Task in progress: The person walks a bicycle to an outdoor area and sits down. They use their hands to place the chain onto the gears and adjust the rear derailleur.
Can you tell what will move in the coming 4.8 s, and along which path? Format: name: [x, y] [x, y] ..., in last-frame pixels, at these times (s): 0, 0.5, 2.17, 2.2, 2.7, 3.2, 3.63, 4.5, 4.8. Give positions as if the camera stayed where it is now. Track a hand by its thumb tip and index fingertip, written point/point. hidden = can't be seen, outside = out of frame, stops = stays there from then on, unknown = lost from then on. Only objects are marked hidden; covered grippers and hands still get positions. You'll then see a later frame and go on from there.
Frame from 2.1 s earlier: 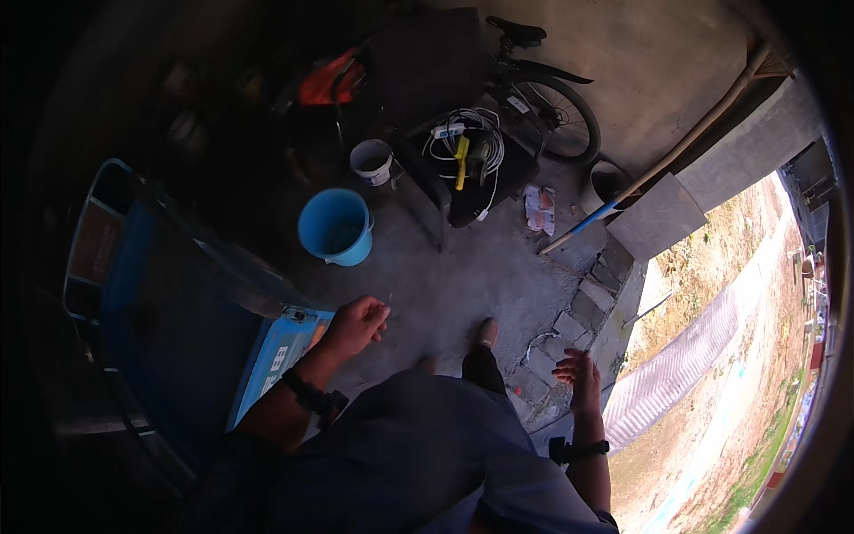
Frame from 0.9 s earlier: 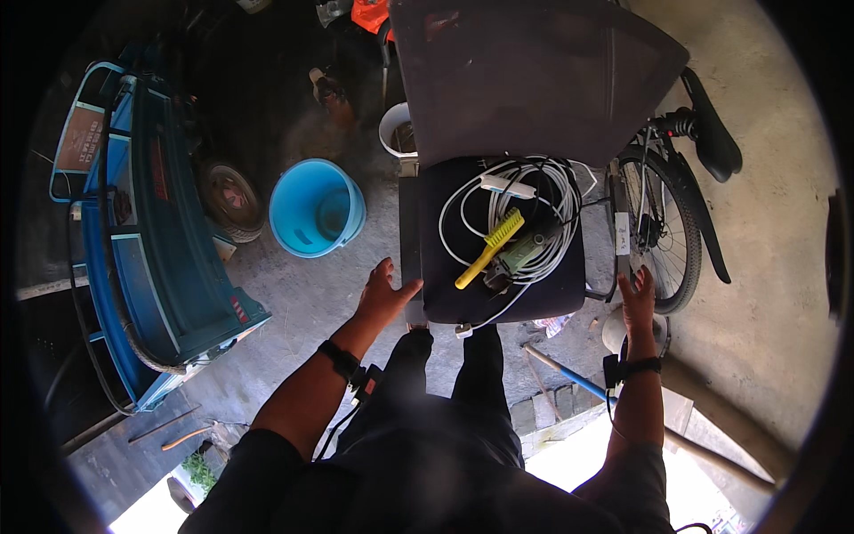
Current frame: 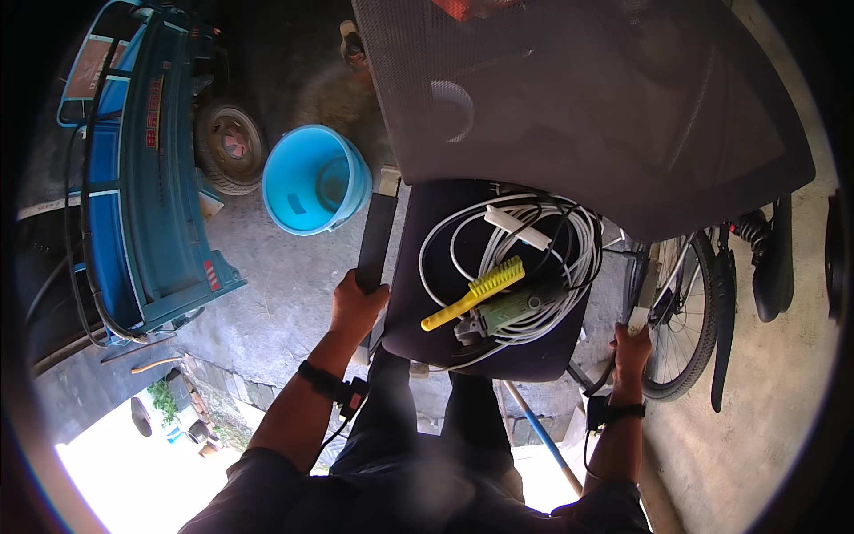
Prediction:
dark mesh-back office chair: [504, 220] [491, 180] [517, 163] [519, 160] [513, 144] [534, 144] [551, 147] [536, 171] [523, 170]
left hand: [385, 288]/[372, 282] [333, 293]/[319, 287] [337, 308]/[322, 306] [339, 308]/[324, 305] [349, 311]/[337, 303] [360, 315]/[347, 306] [364, 317]/[351, 313] [348, 316]/[297, 290] [394, 389]/[334, 358]
right hand: [619, 323]/[626, 323] [642, 303]/[649, 303] [687, 288]/[692, 285] [687, 288]/[692, 284] [690, 286]/[697, 273] [697, 292]/[702, 284] [698, 287]/[705, 285] [672, 340]/[701, 321] [639, 412]/[654, 402]

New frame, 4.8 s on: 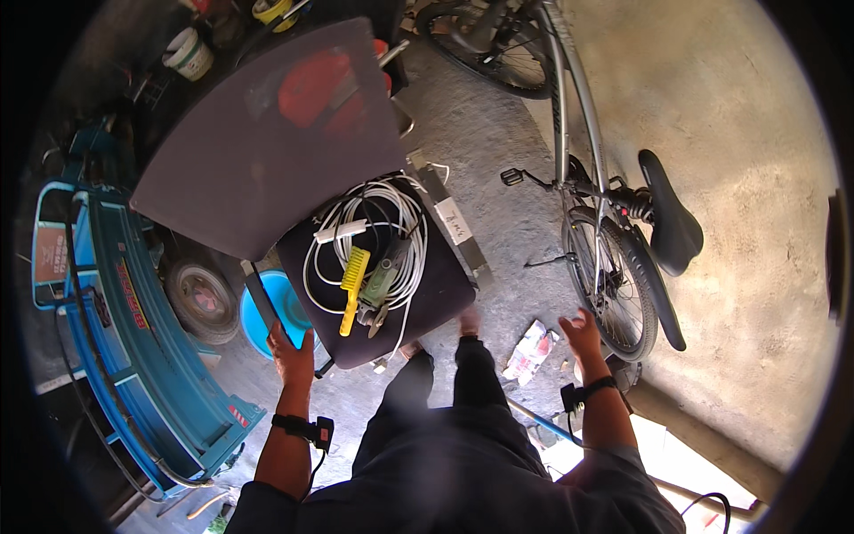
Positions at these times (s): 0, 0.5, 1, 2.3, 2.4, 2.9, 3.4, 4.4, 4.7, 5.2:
dark mesh-back office chair: [340, 220] [375, 256] stops
silver-gray mountain bicycle: [580, 154] [580, 154] [576, 166] [566, 195] [575, 223] [584, 291] [582, 294] [574, 369] [554, 440] [497, 497]
left hand: [308, 334]/[275, 320] [450, 199]/[418, 161] [475, 132]/[455, 101] [452, 98]/[444, 81] [459, 109]/[452, 93] [456, 128]/[449, 104] [445, 115]/[438, 102] [509, 175]/[508, 146] [549, 264]/[559, 228] [516, 395]/[551, 370]
right hand: [558, 321]/[580, 309] [635, 355]/[633, 353] [655, 306]/[643, 298] [641, 355]/[620, 359] [634, 382]/[614, 386] [621, 421]/[598, 428] [629, 414]/[603, 418] [565, 507]/[540, 502] outside outside

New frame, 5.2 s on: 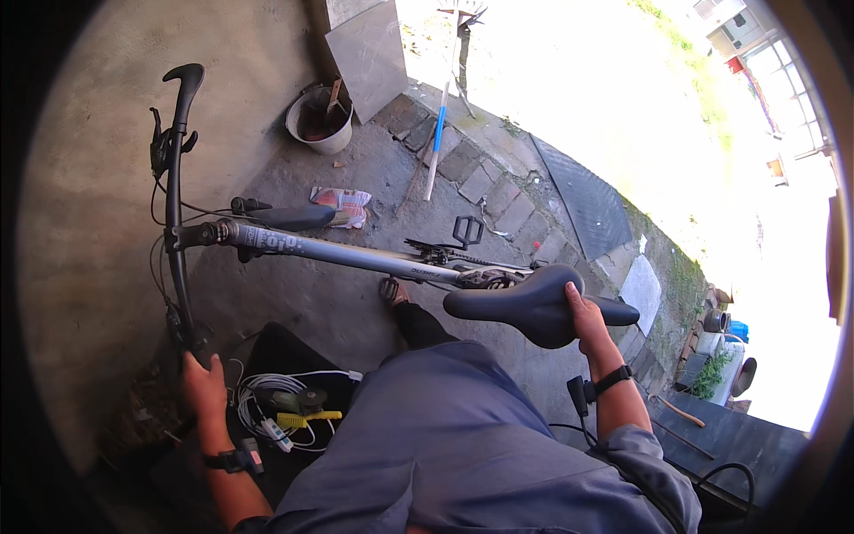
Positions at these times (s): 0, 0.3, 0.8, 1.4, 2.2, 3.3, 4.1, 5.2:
silver-gray mountain bicycle: [380, 262] [449, 267] [567, 258] [638, 290] [697, 272] [695, 204] [663, 88] outside
left hand: [212, 359]/[186, 343] [265, 363]/[238, 348] [377, 343]/[349, 336] [558, 382]/[537, 383] [671, 326]/[661, 328] [663, 74]/[663, 68] [624, 6]/[622, 4] outside
right hand: [570, 284]/[558, 301] [616, 282]/[604, 301] [677, 280]/[662, 294] [717, 314]/[704, 322] [741, 300]/[730, 310] [741, 308]/[729, 318] [727, 213]/[714, 226] [620, 26]/[628, 29]

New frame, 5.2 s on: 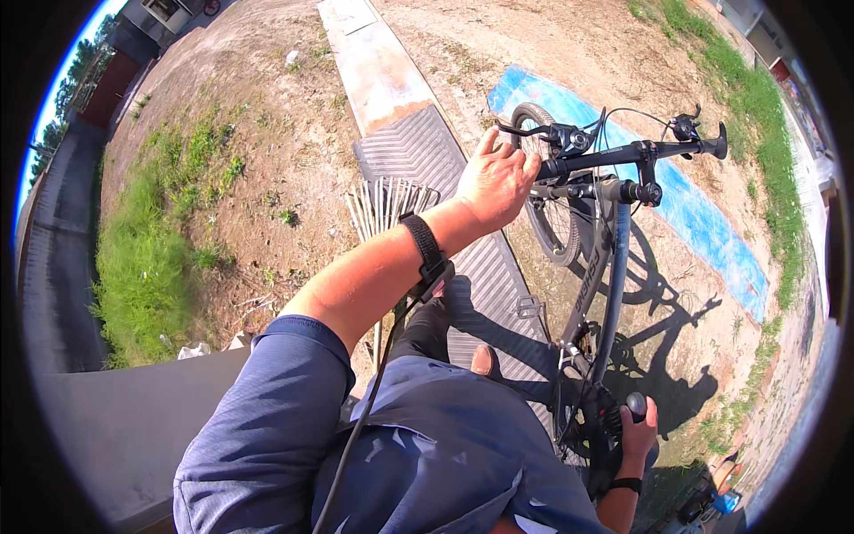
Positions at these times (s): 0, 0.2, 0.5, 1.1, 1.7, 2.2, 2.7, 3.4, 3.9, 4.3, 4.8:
silver-gray mountain bicycle: [607, 274] [583, 188] [541, 100] outside outside outside outside outside outside outside outside
left hand: [520, 178]/[532, 160] [492, 106]/[499, 80] [442, 41]/[434, 31] outside outside outside outside outside outside outside outside
right hand: [625, 409]/[648, 398] [623, 341]/[642, 340] [600, 251]/[622, 252] [531, 70]/[551, 64] outside outside outside outside outside outside outside

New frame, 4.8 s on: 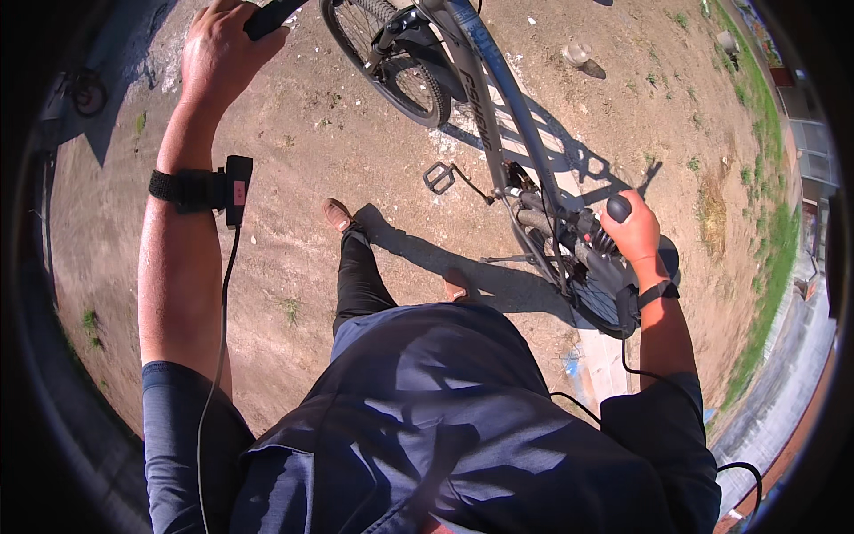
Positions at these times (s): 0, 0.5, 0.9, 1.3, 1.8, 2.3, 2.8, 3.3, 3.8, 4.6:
silver-gray mountain bicycle: [514, 120] outside outside outside hidden hidden hidden hidden hidden hidden
left hand: [279, 31]/[260, 13] outside outside unknown
right hand: [602, 211]/[617, 199] [450, 37]/[467, 25] outside outside outside outside unknown

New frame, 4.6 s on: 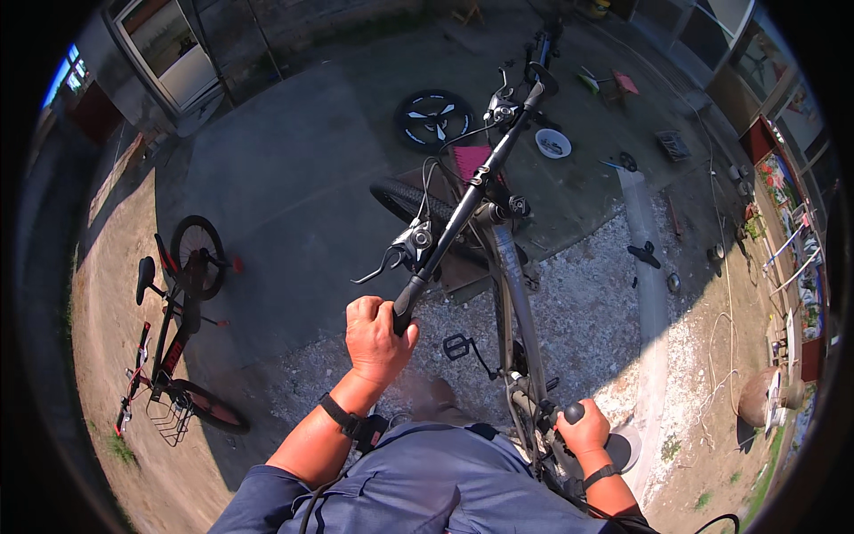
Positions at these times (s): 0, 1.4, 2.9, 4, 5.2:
silver-gray mountain bicycle: [515, 294] [312, 97] [350, 10] outside outside
left hand: [409, 325]/[395, 311] [231, 88]/[231, 80] outside outside outside
right hand: [561, 415]/[579, 408] [365, 177]/[380, 168] [336, 55]/[344, 50] [377, 27]/[383, 25] outside

